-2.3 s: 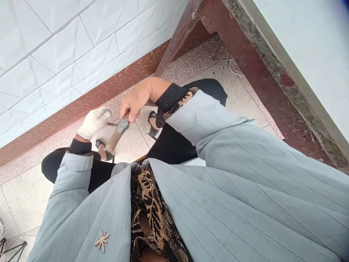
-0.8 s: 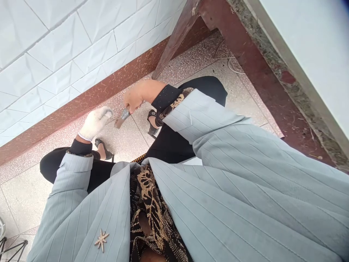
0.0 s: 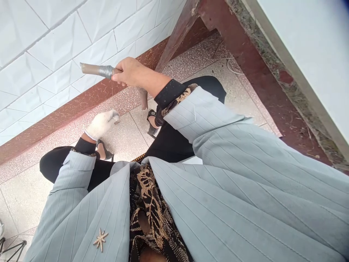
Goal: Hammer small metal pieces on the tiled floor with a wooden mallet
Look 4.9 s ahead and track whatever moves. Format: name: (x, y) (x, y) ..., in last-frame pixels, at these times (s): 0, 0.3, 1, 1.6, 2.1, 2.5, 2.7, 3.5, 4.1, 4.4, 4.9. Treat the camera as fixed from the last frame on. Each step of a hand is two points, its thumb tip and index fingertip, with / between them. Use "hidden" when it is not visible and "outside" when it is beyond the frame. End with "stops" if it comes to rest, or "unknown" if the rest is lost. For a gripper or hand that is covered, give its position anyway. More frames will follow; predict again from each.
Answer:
wooden stick wrapped with wire: (107, 72) (105, 75) (98, 84) (101, 67) (105, 58) (106, 52) (106, 50) (107, 51) (103, 52) (101, 61) (120, 104)
small coil of silver wire: (115, 118) (105, 112) (106, 114) (108, 112) (109, 116) (109, 116) (108, 117) (102, 111) (98, 109) (99, 110) (103, 113)
small brown peg: hidden (117, 129) (114, 124) (114, 123) (120, 127) (119, 126) (116, 126) (115, 125) (114, 125) (113, 125) (110, 125)
left hand: (116, 117)/(117, 120) (105, 112)/(109, 114) (110, 110)/(111, 114) (99, 97)/(112, 107) (112, 109)/(115, 111) (108, 108)/(113, 113) (108, 107)/(110, 116) (104, 100)/(108, 107) (103, 101)/(103, 105) (106, 109)/(104, 108) (105, 111)/(105, 112)

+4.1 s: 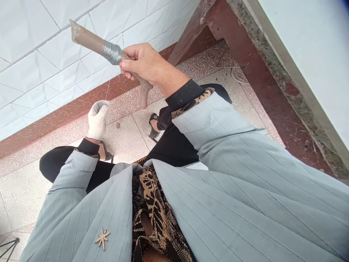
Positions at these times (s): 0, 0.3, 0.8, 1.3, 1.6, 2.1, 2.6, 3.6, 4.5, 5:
wooden stick wrapped with wire: (112, 53) (110, 62) (124, 105) (106, 102) (99, 97) (115, 87) (109, 97) (106, 69) (108, 96) (107, 90)
small coil of silver wire: (103, 108) (103, 110) (107, 113) (107, 113) (103, 111) (109, 113) (103, 112) (108, 112) (108, 111) (109, 115)
small brown peg: (118, 125) (116, 125) (113, 125) (119, 126) (117, 126) (115, 129) (114, 125) (113, 130) (115, 130) (119, 132)
left hand: (108, 101)/(108, 105) (110, 109)/(109, 108) (109, 111)/(109, 112) (114, 105)/(102, 113) (103, 100)/(98, 112) (114, 113)/(115, 113) (106, 107)/(108, 111) (112, 112)/(114, 114) (112, 112)/(113, 114) (113, 116)/(113, 119)
right hand: (119, 65)/(124, 67) (114, 71)/(120, 73) (134, 105)/(131, 101) (119, 105)/(117, 106) (108, 105)/(106, 103) (124, 92)/(123, 89) (116, 105)/(115, 104) (116, 82)/(116, 87) (120, 101)/(122, 103) unknown

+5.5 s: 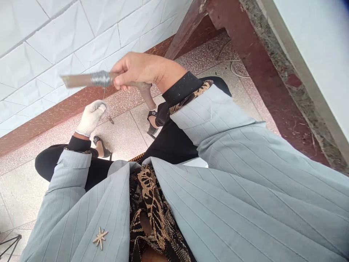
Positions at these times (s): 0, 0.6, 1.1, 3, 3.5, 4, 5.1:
wooden stick wrapped with wire: (101, 79) (118, 96) (100, 69) hidden (108, 69) (124, 120) (119, 120)
small coil of silver wire: (102, 108) (104, 112) (103, 109) (98, 108) (110, 114) (103, 111) (99, 109)
small brown peg: (111, 120) (121, 129) (108, 123) (110, 121) (124, 120) (113, 119) (108, 126)
left hand: (107, 109)/(109, 111) (107, 113)/(109, 116) (106, 110)/(108, 113) (99, 109)/(103, 110) (112, 116)/(112, 118) (105, 112)/(108, 114) (100, 109)/(104, 109)
right hand: (112, 90)/(115, 90) (128, 97)/(130, 96) (112, 83)/(116, 85) unknown

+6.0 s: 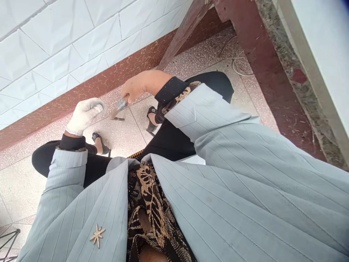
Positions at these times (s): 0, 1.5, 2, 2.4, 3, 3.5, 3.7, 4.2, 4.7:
wooden stick wrapped with wire: (122, 105) (102, 86) (109, 90) (123, 132) (120, 101) (114, 121) (106, 76) (119, 102) (107, 85)
small coil of silver wire: (99, 108) (101, 105) (112, 122) (111, 124) (115, 124) (104, 117) (114, 121) (119, 125) (108, 117)
small brown peg: (119, 119) (111, 123) (111, 130) (111, 136) hidden hidden hidden hidden (109, 130)
left hand: (102, 108)/(104, 110) (107, 105)/(108, 110) (116, 121)/(115, 127) (114, 123)/(113, 127) (119, 123)/(119, 128) (108, 114)/(108, 121) (117, 119)/(117, 126) (120, 125)/(122, 129) (110, 115)/(111, 120)
right hand: (131, 102)/(131, 101) (112, 96)/(117, 94) (118, 95)/(118, 95) (130, 126)/(131, 127) (128, 102)/(128, 102) (122, 121)/(124, 119) (106, 87)/(116, 91) (127, 104)/(128, 105) (115, 96)/(117, 98)

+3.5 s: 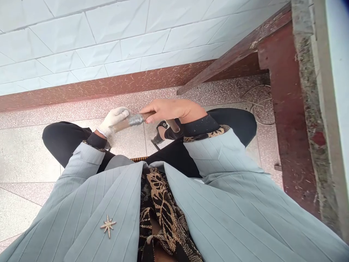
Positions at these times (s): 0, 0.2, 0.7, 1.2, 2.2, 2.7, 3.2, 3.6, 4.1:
wooden stick wrapped with wire: (135, 120) (147, 77) (141, 104) (142, 85) (152, 66) (140, 102) (142, 89) (140, 97) (138, 100)
small coil of silver wire: (125, 114) (132, 120) (136, 126) (128, 114) (129, 114) (128, 116) (126, 112) (133, 120) (126, 110)
left hand: (130, 112)/(127, 119) (136, 120)/(133, 126) (138, 126)/(137, 130) (130, 114)/(129, 118) (132, 114)/(131, 119) (130, 116)/(131, 120) (128, 111)/(128, 116) (135, 120)/(133, 125) (130, 109)/(130, 115)
right hand: (143, 123)/(144, 122) (143, 87)/(149, 94) (149, 109)/(149, 110) (146, 98)/(146, 100) (148, 84)/(152, 87) (149, 106)/(148, 107) (144, 102)/(146, 101) (149, 102)/(148, 102) (145, 109)/(143, 108)

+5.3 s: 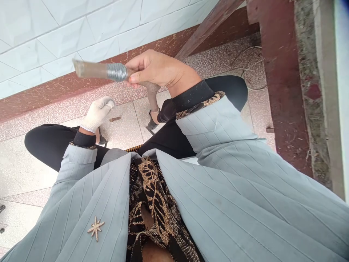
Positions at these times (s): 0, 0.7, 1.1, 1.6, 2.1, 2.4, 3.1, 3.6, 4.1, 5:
wooden stick wrapped with wire: (117, 72) (126, 119) (127, 114) (127, 109) (112, 81) (119, 74) (118, 54) (129, 108) (122, 43) (116, 67)
small coil of silver wire: (110, 103) (110, 106) (118, 108) (111, 106) (113, 104) (118, 110) (112, 104) (116, 109) (112, 104) (108, 102)
small brown peg: (115, 119) (113, 119) (117, 121) (122, 124) (121, 122) (121, 120) (121, 123) (121, 122) (118, 118) (111, 119)
left hand: (112, 104)/(113, 108) (110, 105)/(112, 110) (119, 107)/(121, 112) (112, 107)/(114, 111) (116, 104)/(117, 110) (120, 110)/(120, 115) (115, 103)/(116, 108) (116, 109)/(117, 114) (114, 105)/(115, 109) (110, 102)/(113, 106)
right hand: (122, 85)/(123, 86) (132, 113)/(137, 115) unknown

